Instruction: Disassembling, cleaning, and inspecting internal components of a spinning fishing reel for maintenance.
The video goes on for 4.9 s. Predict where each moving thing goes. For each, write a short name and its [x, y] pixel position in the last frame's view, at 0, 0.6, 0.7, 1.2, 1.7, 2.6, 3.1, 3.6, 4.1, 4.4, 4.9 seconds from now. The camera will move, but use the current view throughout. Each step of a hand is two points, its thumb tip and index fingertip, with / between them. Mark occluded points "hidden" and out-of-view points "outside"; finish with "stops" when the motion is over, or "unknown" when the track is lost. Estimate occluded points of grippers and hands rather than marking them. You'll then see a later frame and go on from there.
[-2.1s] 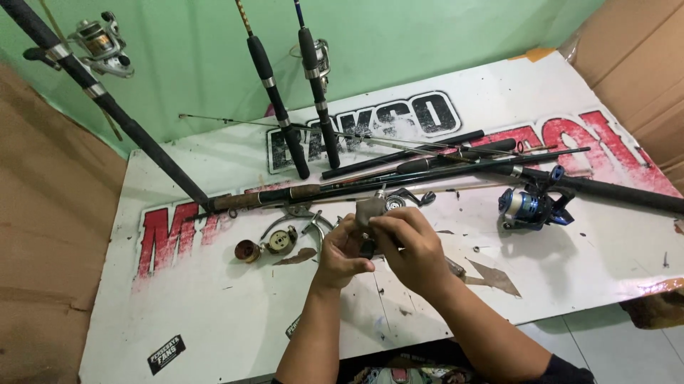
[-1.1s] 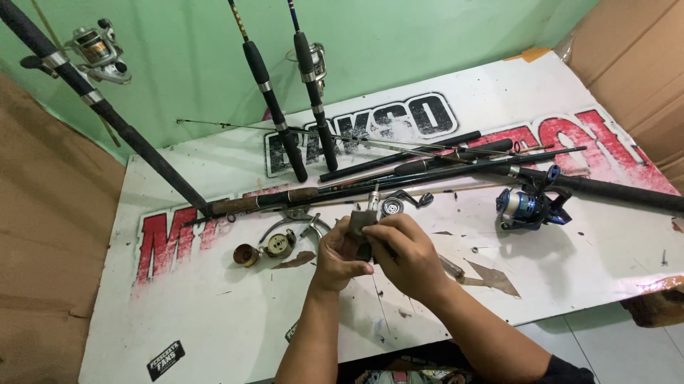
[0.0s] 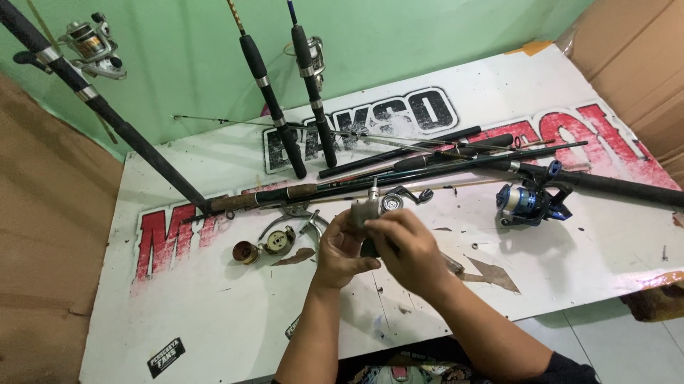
gray piece of sandpaper: [364, 214] [368, 207] [367, 212] [367, 210] [375, 204] [374, 205] [367, 212] [360, 216] [366, 213] [371, 209] [367, 216]
left hand: [388, 269]/[363, 208] [384, 267]/[371, 223] [380, 266]/[370, 225] [377, 261]/[367, 223] [378, 259]/[367, 223] [372, 243]/[365, 221] [371, 241]/[365, 217] stops
right hand: [377, 229]/[370, 224] [379, 221]/[373, 215] [376, 226]/[371, 222] [375, 224]/[372, 219] [385, 214]/[379, 207] [383, 216]/[379, 210] [375, 224]/[369, 219] [368, 230]/[361, 224] [378, 221]/[374, 219] [381, 217]/[376, 213] [382, 226]/[377, 221]

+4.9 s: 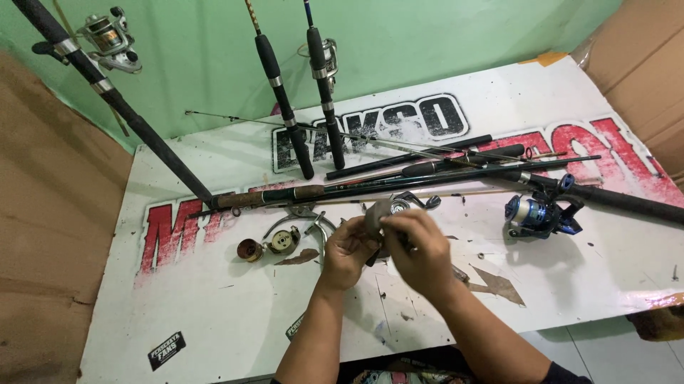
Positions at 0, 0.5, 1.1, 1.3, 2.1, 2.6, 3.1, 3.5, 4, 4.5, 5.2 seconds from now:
right hand: [390, 227]/[386, 223] [378, 232]/[374, 227] [378, 230]/[372, 226] [385, 222]/[380, 218] [381, 225]/[374, 220] [373, 234]/[367, 230] [385, 220]/[379, 218] [375, 232]/[368, 227] [384, 221]/[379, 218] [378, 235]/[373, 230] [395, 221]/[389, 214]

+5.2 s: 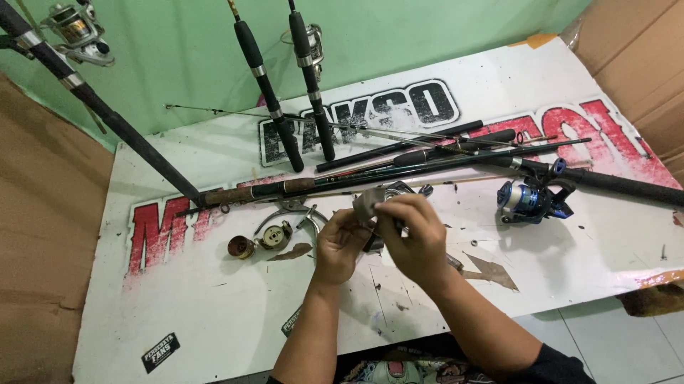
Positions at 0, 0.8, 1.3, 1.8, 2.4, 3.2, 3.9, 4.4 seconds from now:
silver spinning reel body: [366, 227] [361, 229] [360, 232] [364, 230] [348, 222] [350, 225] [356, 227] [352, 223]
gray piece of sandpaper: [369, 203] [369, 220] [366, 223] [391, 206] [362, 214] [371, 205] [378, 202] [371, 209]
left hand: [370, 231]/[363, 213] [355, 229]/[361, 214] [355, 233]/[366, 218] [351, 225]/[361, 207] [342, 218]/[342, 212] [364, 223]/[351, 224] [363, 231]/[351, 227] [359, 227]/[347, 227]
right hand: [386, 212]/[380, 206] [377, 224]/[375, 213] [375, 224]/[372, 215] [395, 203]/[402, 185] [364, 227]/[359, 214] [377, 217]/[371, 212] [379, 213]/[374, 210] [375, 219]/[370, 218]

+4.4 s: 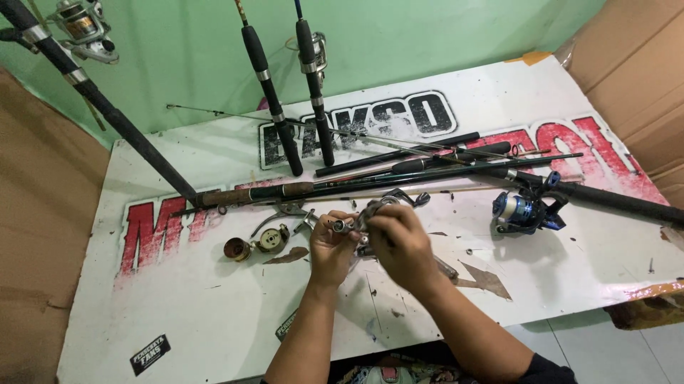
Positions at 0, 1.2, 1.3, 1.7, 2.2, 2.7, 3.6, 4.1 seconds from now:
gray piece of sandpaper: [370, 213] [367, 212] [368, 209] [366, 215] [377, 218] [372, 235] [362, 238] [349, 228]
left hand: [358, 231]/[346, 231] [352, 230]/[337, 234] [351, 231]/[337, 233] [348, 227]/[341, 223] [345, 226]/[349, 221] [349, 229]/[352, 227] [348, 227]/[348, 221] [352, 231]/[351, 219]
right hand: [373, 223]/[369, 222] [372, 224]/[367, 223] [373, 215]/[371, 213] [366, 227]/[360, 221] [383, 226]/[376, 216] [365, 240]/[361, 232] [354, 240]/[353, 231] [357, 238]/[358, 227]

